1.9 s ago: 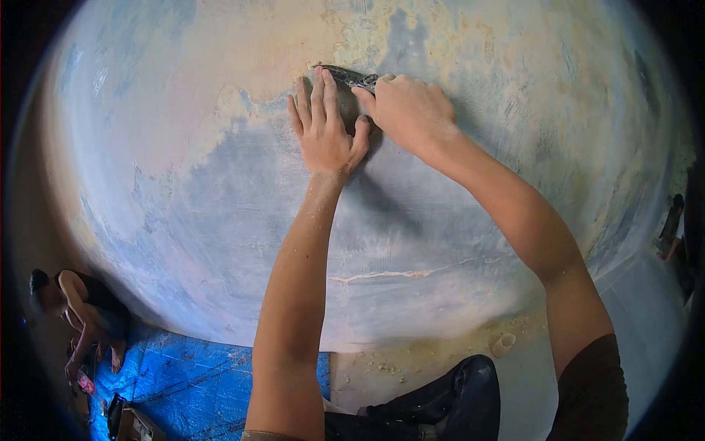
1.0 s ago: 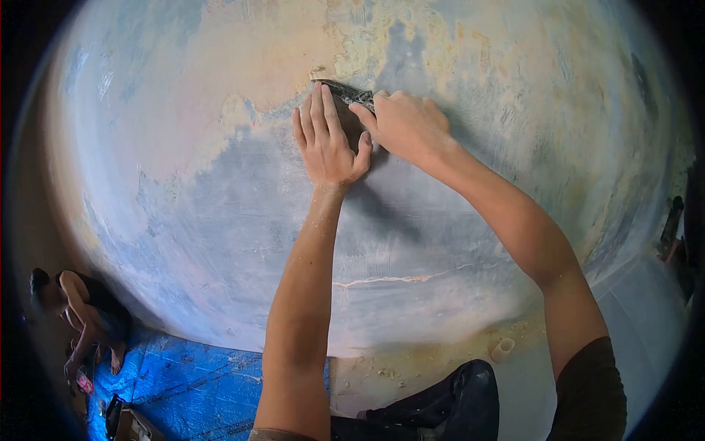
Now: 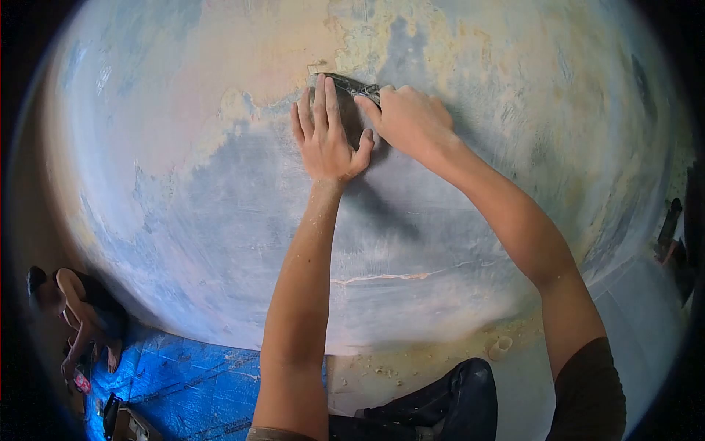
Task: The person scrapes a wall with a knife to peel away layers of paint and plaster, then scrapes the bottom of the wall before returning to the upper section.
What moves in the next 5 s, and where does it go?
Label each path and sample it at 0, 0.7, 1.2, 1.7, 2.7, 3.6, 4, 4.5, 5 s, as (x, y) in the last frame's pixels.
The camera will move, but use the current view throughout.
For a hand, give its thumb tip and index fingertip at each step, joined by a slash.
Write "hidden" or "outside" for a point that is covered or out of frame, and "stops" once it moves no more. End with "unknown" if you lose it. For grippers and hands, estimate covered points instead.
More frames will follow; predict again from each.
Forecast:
dark-bladed knife: (363, 89) (370, 90) (366, 79) (376, 91) (372, 80) (377, 80) (378, 71) (387, 84) (380, 70)
left hand: (374, 125)/(328, 80) (371, 123)/(333, 78) (362, 115)/(326, 71) (375, 129)/(341, 82) (368, 126)/(336, 72) (379, 128)/(343, 76) (377, 123)/(342, 68) (381, 136)/(351, 82) (377, 119)/(343, 65)
right hand: (361, 100)/(391, 117) (369, 101)/(398, 119) (360, 90)/(393, 108) (371, 103)/(401, 115) (371, 90)/(397, 108) (375, 92)/(404, 107) (373, 83)/(401, 94) (383, 97)/(412, 108) (376, 82)/(403, 94)

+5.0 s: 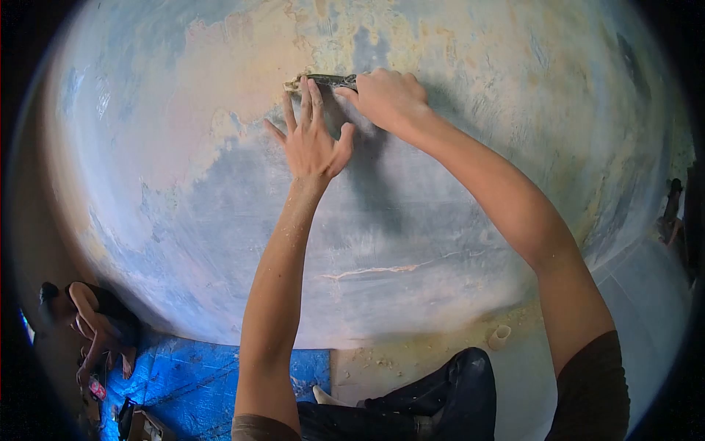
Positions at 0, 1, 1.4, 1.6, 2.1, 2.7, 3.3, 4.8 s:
dark-bladed knife: (345, 82) (332, 84) (330, 84) (329, 82) (328, 78) (325, 73) (322, 67) hidden
left hand: (347, 126)/(311, 81) (339, 127)/(299, 87) (337, 128)/(295, 85) unknown
right hand: (340, 93)/(369, 100) (328, 95)/(359, 97) (324, 93)/(358, 100) (325, 93)/(357, 99) (321, 90)/(354, 97) (323, 85)/(350, 90) (319, 79)/(346, 84) (397, 227)/(423, 229)

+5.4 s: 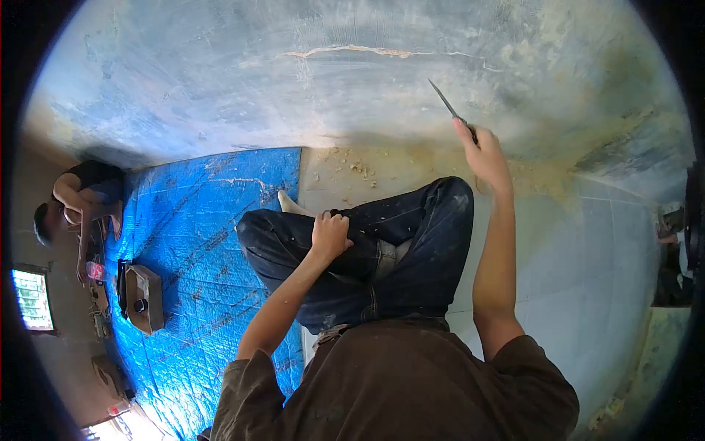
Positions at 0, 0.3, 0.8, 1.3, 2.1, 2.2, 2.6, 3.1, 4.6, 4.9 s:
dark-bladed knife: (457, 116) (468, 135) (470, 150) (462, 159) (468, 166) (468, 167) (457, 157) outside hidden hidden
left hand: (350, 243)/(341, 228) (344, 237)/(339, 234) (329, 203)/(321, 193) (328, 230)/(323, 221) (330, 213)/(318, 210) (332, 209)/(322, 204) (315, 113)/(309, 115) unknown
right hand: (454, 120)/(468, 145) (470, 143)/(475, 169) (471, 157)/(474, 182) (465, 163)/(469, 186) (470, 171)/(469, 192) (469, 172)/(468, 190) (459, 160)/(462, 175) outside unknown

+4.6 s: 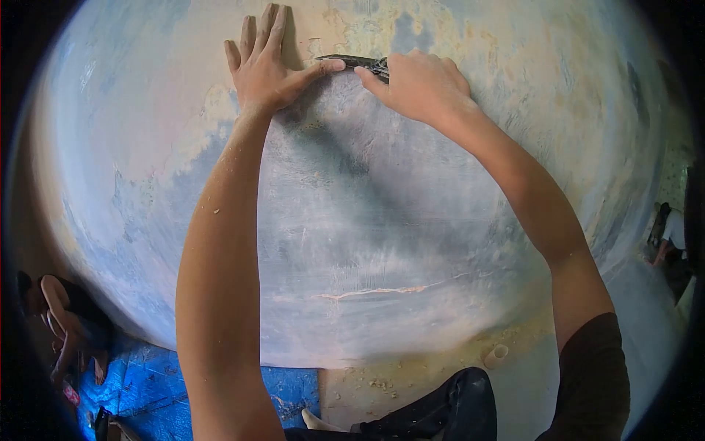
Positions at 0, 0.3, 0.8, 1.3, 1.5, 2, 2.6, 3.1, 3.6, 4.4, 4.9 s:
right hand: (365, 76)/(402, 89) (364, 70)/(405, 89) (364, 86)/(399, 105) (364, 80)/(399, 104) (368, 81)/(403, 104) (368, 75)/(403, 102) (370, 81)/(401, 106) (363, 77)/(396, 106) (363, 78)/(399, 109) (358, 73)/(387, 102) (365, 78)/(397, 107)

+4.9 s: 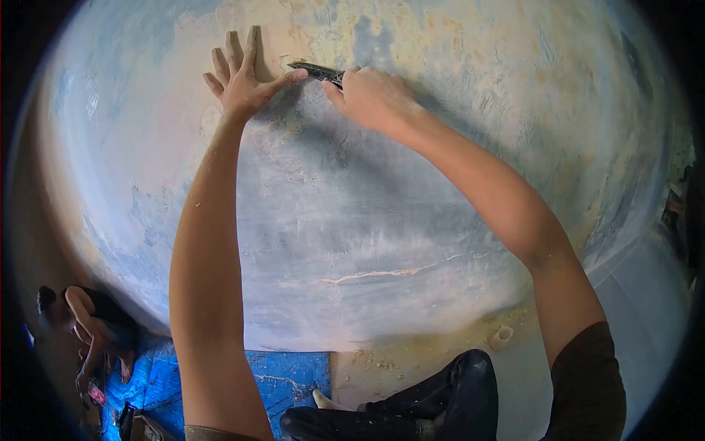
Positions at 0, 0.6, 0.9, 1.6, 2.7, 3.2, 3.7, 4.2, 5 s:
dark-bladed knife: (333, 76) (329, 74) (328, 72) (328, 65) (340, 68) (338, 57) (338, 73) (328, 69) (327, 70)
right hand: (327, 87)/(362, 107) (323, 83)/(352, 104) (326, 83)/(351, 105) (322, 75)/(358, 98) (333, 78)/(368, 93) (333, 67)/(366, 86) (331, 82)/(366, 102) (319, 80)/(354, 96) (318, 80)/(357, 101)

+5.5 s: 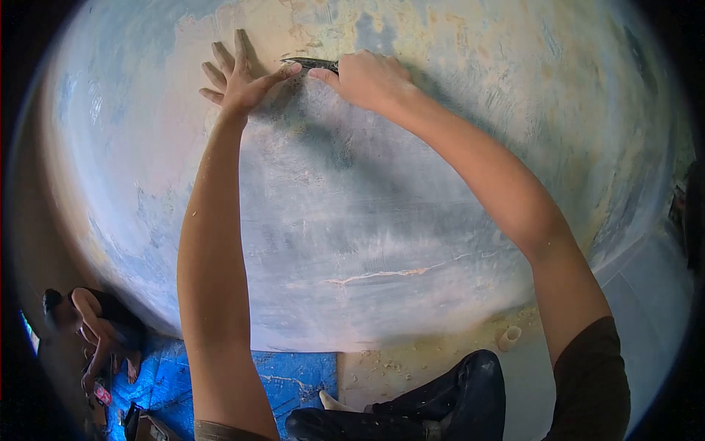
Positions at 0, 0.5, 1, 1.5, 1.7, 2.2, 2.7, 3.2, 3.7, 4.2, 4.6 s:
dark-bladed knife: (328, 66) (325, 58) (324, 65) (318, 54) (320, 56) (327, 61) (327, 58) (327, 49) (336, 59) (322, 28) (338, 42)
right hand: (311, 76)/(357, 91) (306, 70)/(353, 84) (308, 77)/(353, 90) (300, 68)/(344, 79) (302, 67)/(345, 82) (309, 72)/(353, 88) (311, 71)/(353, 82) (310, 61)/(351, 73) (320, 72)/(362, 82) (306, 42)/(350, 49) (319, 54)/(363, 67)

